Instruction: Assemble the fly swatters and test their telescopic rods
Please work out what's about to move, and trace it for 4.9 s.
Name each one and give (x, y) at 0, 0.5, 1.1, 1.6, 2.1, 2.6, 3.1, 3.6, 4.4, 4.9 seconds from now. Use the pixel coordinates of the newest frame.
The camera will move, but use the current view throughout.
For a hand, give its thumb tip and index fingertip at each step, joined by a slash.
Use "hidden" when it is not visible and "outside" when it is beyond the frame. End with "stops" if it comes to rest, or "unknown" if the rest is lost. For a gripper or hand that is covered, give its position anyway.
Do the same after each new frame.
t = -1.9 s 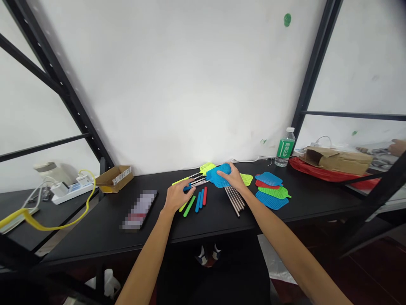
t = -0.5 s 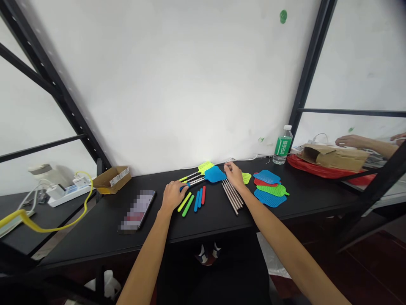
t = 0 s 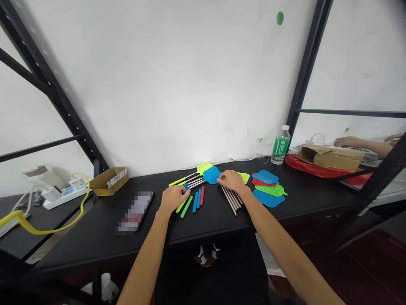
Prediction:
yellow swatter handle: (182, 204) (183, 203) (186, 194) (191, 192) (188, 187) stops
telescopic metal rod: (229, 200) (229, 200) (227, 194) (216, 186) (209, 175) (210, 175) (209, 175) (209, 176) (207, 177) (206, 178)
left hand: (189, 190)/(184, 196) (191, 193)/(186, 198) (186, 182)/(186, 186) (193, 191)/(190, 193) (192, 187)/(191, 188) (191, 186)/(194, 183) stops
right hand: (219, 180)/(221, 182) (218, 183)/(223, 184) (219, 173)/(222, 180) (222, 164)/(222, 172) (227, 163)/(226, 167) (224, 164)/(223, 168) (224, 163)/(224, 167) (223, 163)/(222, 168) (217, 169)/(217, 174) (216, 170)/(217, 178)

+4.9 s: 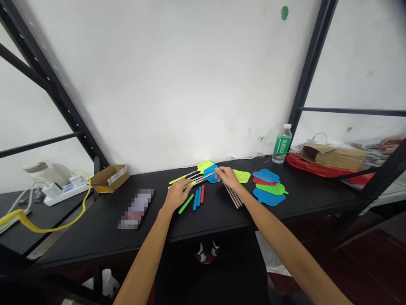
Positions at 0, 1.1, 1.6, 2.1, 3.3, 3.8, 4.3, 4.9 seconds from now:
yellow swatter handle: (189, 185) (193, 183) (191, 170) (191, 172) (187, 184) (178, 183) stops
telescopic metal rod: (206, 176) (210, 175) (213, 166) (212, 168) (203, 178) (190, 174) stops
yellow swatter head: (242, 176) (242, 176) (242, 176) (242, 176) (242, 176) (238, 175) (241, 173) (213, 163)
smartphone: (136, 209) (136, 209) (138, 203) (124, 206) (116, 211) stops
left hand: (192, 185)/(194, 182) (191, 185)/(192, 180) (143, 208)/(127, 192) (132, 205)/(117, 193) (195, 182)/(194, 180) (183, 178)/(182, 177) (182, 178)/(181, 177) (179, 178)/(179, 176)
right hand: (216, 168)/(217, 177) (217, 167)/(220, 178) (224, 161)/(225, 172) (224, 161)/(225, 172) (211, 172)/(213, 181) (233, 177)/(239, 167) (237, 171)/(243, 167) (218, 161)/(217, 163)

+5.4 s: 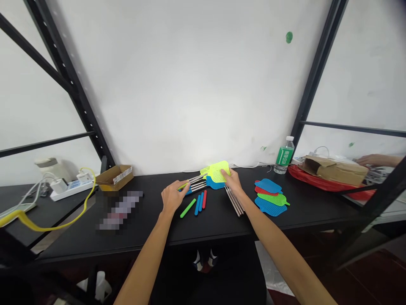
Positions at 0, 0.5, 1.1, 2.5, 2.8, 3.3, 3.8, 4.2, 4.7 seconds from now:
left hand: (188, 184)/(188, 182) (188, 184)/(188, 182) (190, 185)/(190, 185) (190, 186)/(190, 185) (190, 186)/(190, 185) (190, 186)/(190, 185) (186, 188)/(190, 183) (181, 181)/(178, 174) (180, 178)/(179, 179)
right hand: (222, 171)/(221, 171) (223, 170)/(222, 172) (226, 170)/(226, 174) stops

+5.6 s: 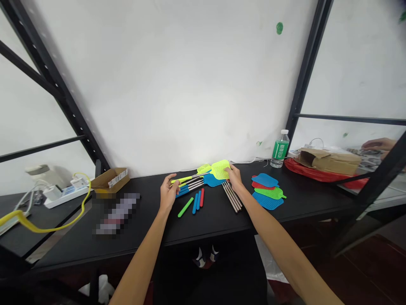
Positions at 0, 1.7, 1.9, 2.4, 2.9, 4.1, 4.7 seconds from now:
yellow swatter handle: (181, 180) (186, 186) (186, 186) (178, 183) (173, 177) (178, 184) (173, 187)
telescopic metal rod: (199, 175) (199, 179) (198, 180) (188, 175) (181, 173) (182, 178) (168, 185)
yellow swatter head: (220, 169) (219, 170) (220, 171) (204, 163) (197, 166) (194, 165) (183, 174)
left hand: (179, 180)/(177, 176) (186, 183)/(185, 184) (187, 185)/(188, 186) (178, 182)/(179, 181) (168, 180)/(170, 178) (175, 185)/(176, 181) (184, 187)/(181, 181)
right hand: (226, 169)/(223, 166) (225, 169)/(222, 164) (226, 168)/(226, 163) (225, 171)/(225, 164) (224, 171)/(222, 165) (222, 178)/(219, 174) (218, 182)/(219, 176)

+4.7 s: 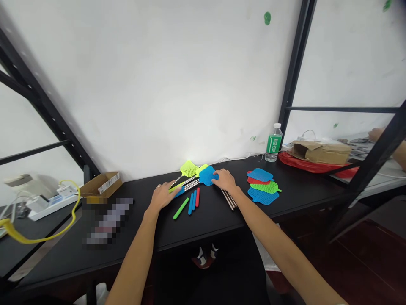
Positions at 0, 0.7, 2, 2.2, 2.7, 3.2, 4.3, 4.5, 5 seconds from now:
blue fly swatter: (200, 180) (195, 179) (186, 182) stops
yellow swatter handle: (156, 193) (143, 200) stops
green swatter handle: (181, 208) (181, 208) (181, 208) (180, 211) (176, 193) (178, 191) stops
telescopic metal rod: (231, 197) (231, 197) (231, 197) (231, 197) (228, 192) (215, 174) (205, 175) (203, 174) (196, 179)
bunch of yellow and blue fly swatters: (190, 180) (188, 182) (173, 183) stops
left hand: (179, 188)/(175, 182) (182, 190)/(184, 183) (185, 193)/(181, 198) (188, 199)/(181, 203) (183, 189)/(182, 193) (184, 189)/(185, 188) (183, 191)/(184, 192) (184, 190)/(184, 191) (186, 190)/(185, 189)
right hand: (213, 180)/(214, 174) (213, 181)/(211, 174) (222, 175)/(221, 172) (223, 177)/(224, 176) (226, 172)/(228, 174) (226, 162)/(224, 164) (217, 164)/(219, 166) (217, 164)/(218, 167) (213, 169)/(212, 170)

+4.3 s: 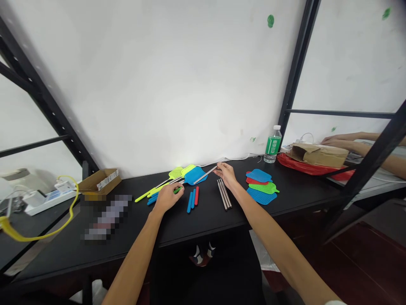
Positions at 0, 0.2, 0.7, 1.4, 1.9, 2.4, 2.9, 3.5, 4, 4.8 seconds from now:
telescopic metal rod: (206, 174) (203, 173) (197, 177) stops
right hand: (217, 163)/(219, 166) (216, 164)/(217, 166) (212, 168)/(211, 170) (210, 169)/(210, 170) stops

